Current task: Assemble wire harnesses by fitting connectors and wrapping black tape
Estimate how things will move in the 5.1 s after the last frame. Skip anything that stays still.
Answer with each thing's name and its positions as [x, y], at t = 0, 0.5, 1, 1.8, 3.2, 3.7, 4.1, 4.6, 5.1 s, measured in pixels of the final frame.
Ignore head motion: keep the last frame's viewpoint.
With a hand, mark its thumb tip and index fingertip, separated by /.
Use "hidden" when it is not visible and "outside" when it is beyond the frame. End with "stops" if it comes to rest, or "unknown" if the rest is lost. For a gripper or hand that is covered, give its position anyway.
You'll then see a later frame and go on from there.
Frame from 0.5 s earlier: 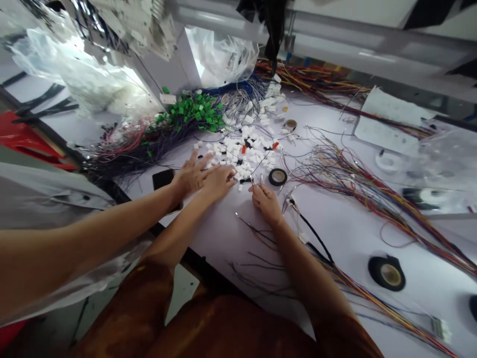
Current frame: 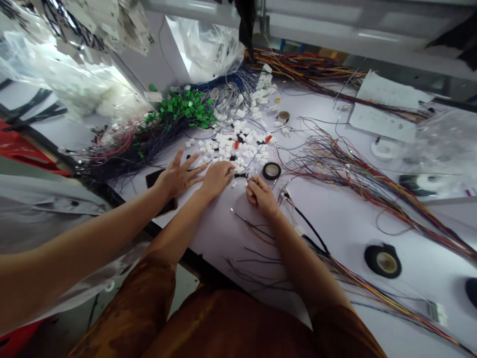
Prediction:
multicolored wire harness: [330, 260] [325, 254] [323, 256] [325, 257] [326, 261] [324, 261] [322, 258] stops
white plastic connector: hidden [233, 178] [232, 182] [229, 180] [231, 188] [236, 189] [234, 187] stops
left hand: [198, 183]/[199, 179] [212, 177]/[213, 177] [233, 178]/[232, 181] [232, 181]/[233, 177] [236, 181]/[233, 193] [239, 186]/[236, 190] [235, 179]/[234, 184] stops
right hand: [248, 180]/[251, 184] [244, 182]/[245, 187] [238, 185]/[240, 187] [242, 185]/[243, 188] [239, 193]/[241, 197] [240, 190]/[243, 195] [250, 180]/[253, 192] [238, 185]/[243, 190] [242, 185]/[239, 192]

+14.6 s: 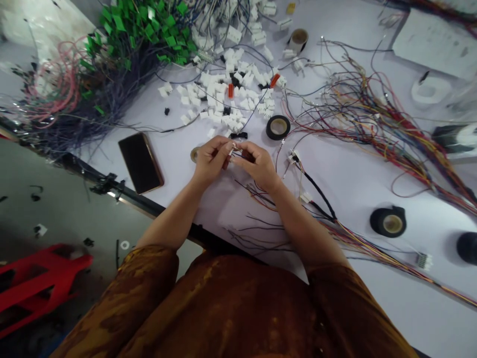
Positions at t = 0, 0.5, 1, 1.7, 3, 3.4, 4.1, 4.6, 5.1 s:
right hand: [233, 155]/[233, 153] [238, 155]/[242, 161] [238, 156]/[241, 162] [248, 141]/[245, 149] [239, 149]/[242, 155] [254, 138]/[255, 146] [239, 154]/[239, 158] [239, 155]/[240, 162] [236, 155]/[247, 166]

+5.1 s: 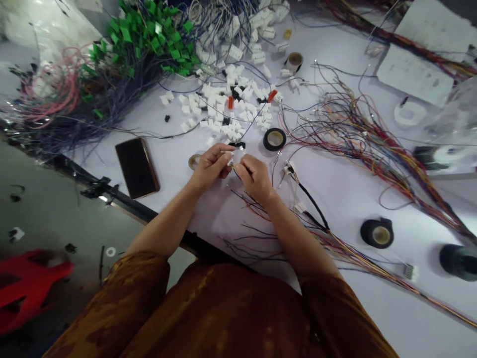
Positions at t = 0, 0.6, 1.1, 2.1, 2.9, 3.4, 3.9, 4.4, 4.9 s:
multicolored wire harness: [329, 234] [330, 234] [330, 234] [331, 244] [328, 248] [331, 283] [321, 280] [322, 279] [324, 271]
white plastic connector: [231, 162] [232, 162] [231, 163] [211, 177] [204, 179] [196, 186] [195, 184] [197, 182] [209, 187]
large black tape roll: [377, 233] [377, 233] [377, 233] [377, 233] [377, 233] [247, 179] [221, 188] [225, 198] [259, 187]
left hand: [232, 154]/[234, 154] [233, 152]/[232, 158] [235, 155]/[231, 163] [210, 168]/[212, 170] [198, 173]/[206, 178] [194, 185]/[203, 183] [193, 182]/[204, 180] [196, 180]/[204, 182] [216, 200]/[223, 188]
right hand: [234, 165]/[244, 175] [239, 161]/[240, 168] [238, 165]/[242, 173] [219, 180]/[223, 184] [430, 246]/[435, 239] [235, 182]/[237, 176] [207, 221]/[212, 208] [218, 225]/[223, 203] [260, 199]/[264, 183]

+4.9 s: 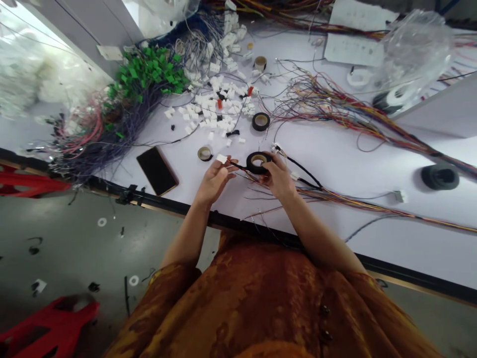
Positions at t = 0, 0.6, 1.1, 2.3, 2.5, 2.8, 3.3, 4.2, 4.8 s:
multicolored wire harness: [323, 192] [329, 193] [337, 195] [337, 195] [335, 193] [336, 195] [337, 190] [343, 198] [332, 196]
white plastic connector: [221, 159] [216, 168] [213, 157] [231, 202] [215, 156] [225, 189] [220, 155] [213, 181] [212, 182]
large black tape roll: [259, 163] [255, 158] [268, 168] [268, 162] [270, 184] [273, 163] [271, 182] [288, 164] [289, 158]
left hand: [229, 164]/[232, 161] [241, 165]/[243, 170] [237, 157]/[239, 161] [270, 183]/[267, 182] [258, 161]/[254, 165] [268, 178]/[265, 178] [275, 161]/[273, 165] [288, 181]/[286, 181] [281, 173]/[280, 174]
right hand: [262, 161]/[262, 152] [258, 161]/[259, 149] [267, 175]/[267, 159] [278, 161]/[279, 155] [281, 189]/[280, 177] [282, 163]/[287, 155] [287, 195]/[285, 181] [346, 146]/[335, 150] [308, 158]/[311, 136]

